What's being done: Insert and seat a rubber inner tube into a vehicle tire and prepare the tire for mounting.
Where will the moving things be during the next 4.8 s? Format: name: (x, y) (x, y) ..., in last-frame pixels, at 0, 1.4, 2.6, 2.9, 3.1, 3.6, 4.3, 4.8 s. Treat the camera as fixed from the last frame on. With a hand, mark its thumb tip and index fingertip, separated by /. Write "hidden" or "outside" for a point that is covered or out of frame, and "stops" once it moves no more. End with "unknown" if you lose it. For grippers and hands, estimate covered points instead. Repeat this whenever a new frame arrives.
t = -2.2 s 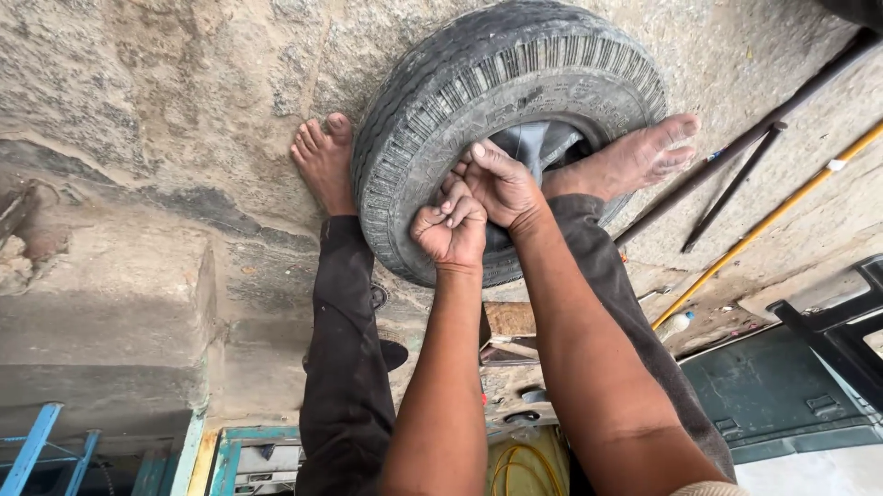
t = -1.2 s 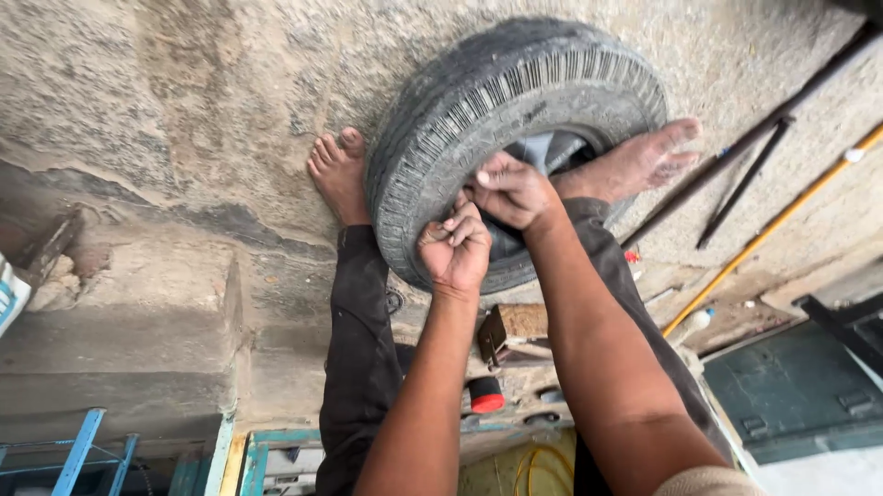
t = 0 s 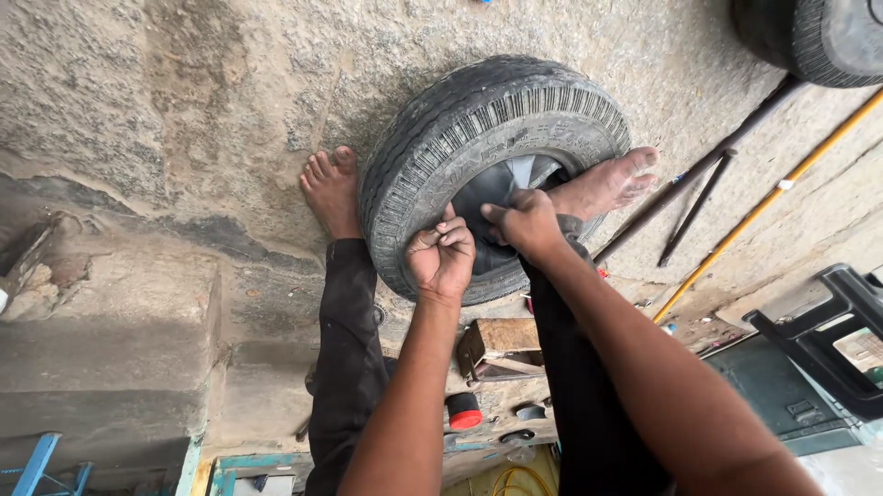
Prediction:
worn black tire on wheel: (495, 179) (539, 170) (520, 176) (506, 185) (508, 179) (491, 183) (509, 196) (545, 187)
dark grey rubber inner tube: (502, 189) (521, 218) (551, 195) (549, 198) (553, 191) (529, 187) (542, 202) (551, 191)
left hand: (432, 232)/(441, 194) (521, 288)/(523, 289) (436, 219)/(442, 209) (431, 213)/(428, 217) (428, 223)/(430, 215) (423, 234)/(434, 208) (448, 272)/(444, 242) (469, 263)/(465, 233)
right hand: (486, 207)/(492, 216) (539, 286)/(511, 240) (565, 197)/(568, 191) (560, 198)/(562, 194) (561, 195)/(569, 188) (508, 201)/(525, 195) (512, 210)/(525, 192) (486, 178)/(481, 166)

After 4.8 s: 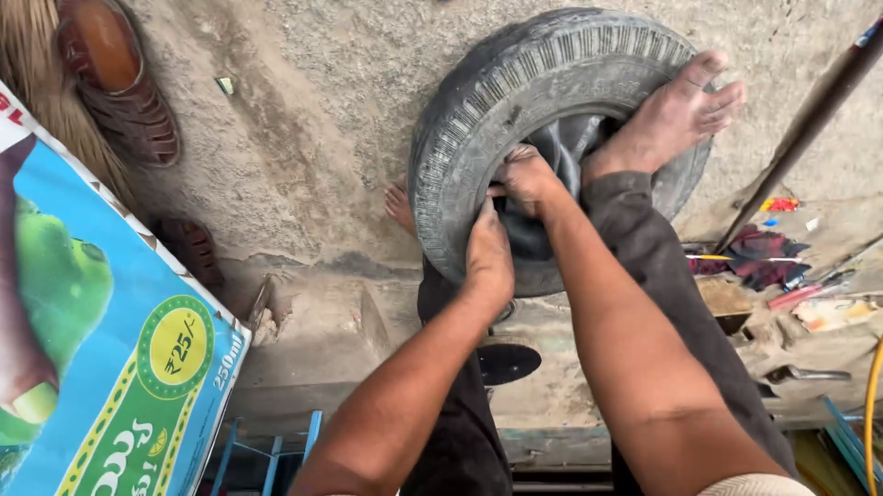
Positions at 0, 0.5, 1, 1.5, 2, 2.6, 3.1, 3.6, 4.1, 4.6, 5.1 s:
left hand: (500, 250)/(494, 223) (506, 255)/(500, 224) (472, 205)/(491, 185) (482, 203)/(497, 185) (498, 252)/(502, 219) (513, 233)/(507, 199) (502, 212)/(513, 189) (486, 216)/(500, 189) (489, 196)/(513, 185) (507, 224)/(500, 201) (510, 230)/(499, 205)
right hand: (490, 168)/(481, 159) (487, 164)/(475, 155) (488, 155)/(471, 152) (491, 159)/(472, 152) (487, 158)/(478, 154) (489, 152)/(479, 150) (495, 159)/(482, 155) (488, 163)/(476, 156) (485, 167)/(474, 151) (535, 129)/(498, 135) (534, 114)/(494, 131)

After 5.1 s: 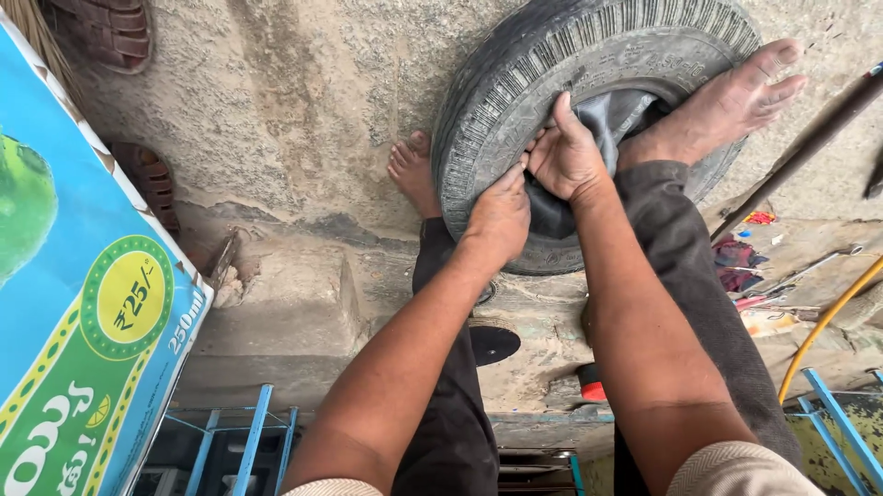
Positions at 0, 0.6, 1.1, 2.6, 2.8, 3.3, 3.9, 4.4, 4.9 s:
worn black tire on wheel: (593, 131) (599, 128) (579, 131) (575, 142) (577, 140) (589, 139) (588, 124) (603, 135) (601, 150)
dark grey rubber inner tube: (596, 130) (596, 130) (582, 129) (581, 140) (574, 135) (598, 128) (602, 115) (569, 124) (576, 138)
left hand: (522, 215)/(513, 188) (413, 99)/(401, 85) (414, 119)/(407, 107) (494, 184)/(517, 189) (488, 184)/(516, 185) (499, 178)/(525, 184) (503, 216)/(497, 191) (516, 205)/(509, 184) (523, 214)/(515, 189)
right hand: (571, 94)/(522, 107) (559, 91)/(514, 91) (543, 125)/(535, 136) (527, 187)/(538, 169) (512, 182)/(536, 160) (528, 151)/(530, 156) (534, 140)/(527, 155) (512, 182)/(525, 185) (506, 199)/(512, 191)

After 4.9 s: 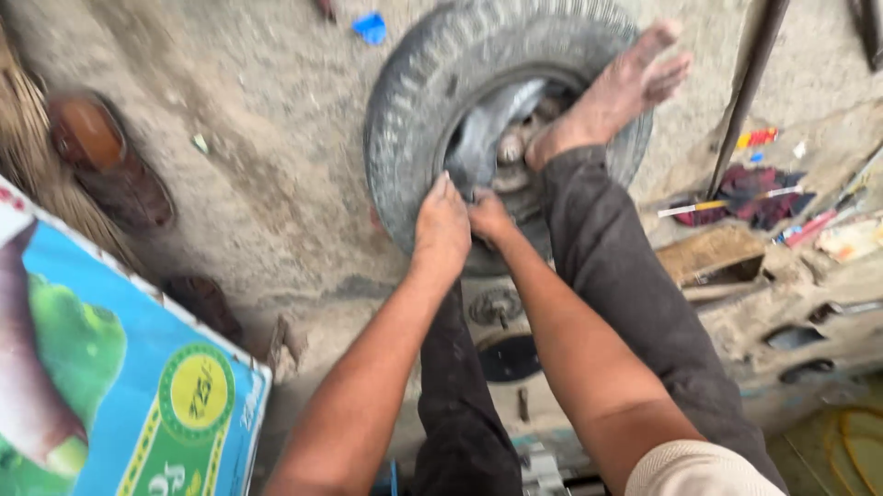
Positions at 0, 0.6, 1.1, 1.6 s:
worn black tire on wheel: (508, 135) (506, 128) (525, 127) (517, 127)
left hand: (462, 214)/(451, 194) (456, 211)/(448, 196) (457, 225)/(477, 205) (459, 210)/(474, 198)
right hand: (456, 204)/(463, 195) (465, 229)/(475, 208) (452, 231)/(468, 205) (637, 192)/(626, 199)

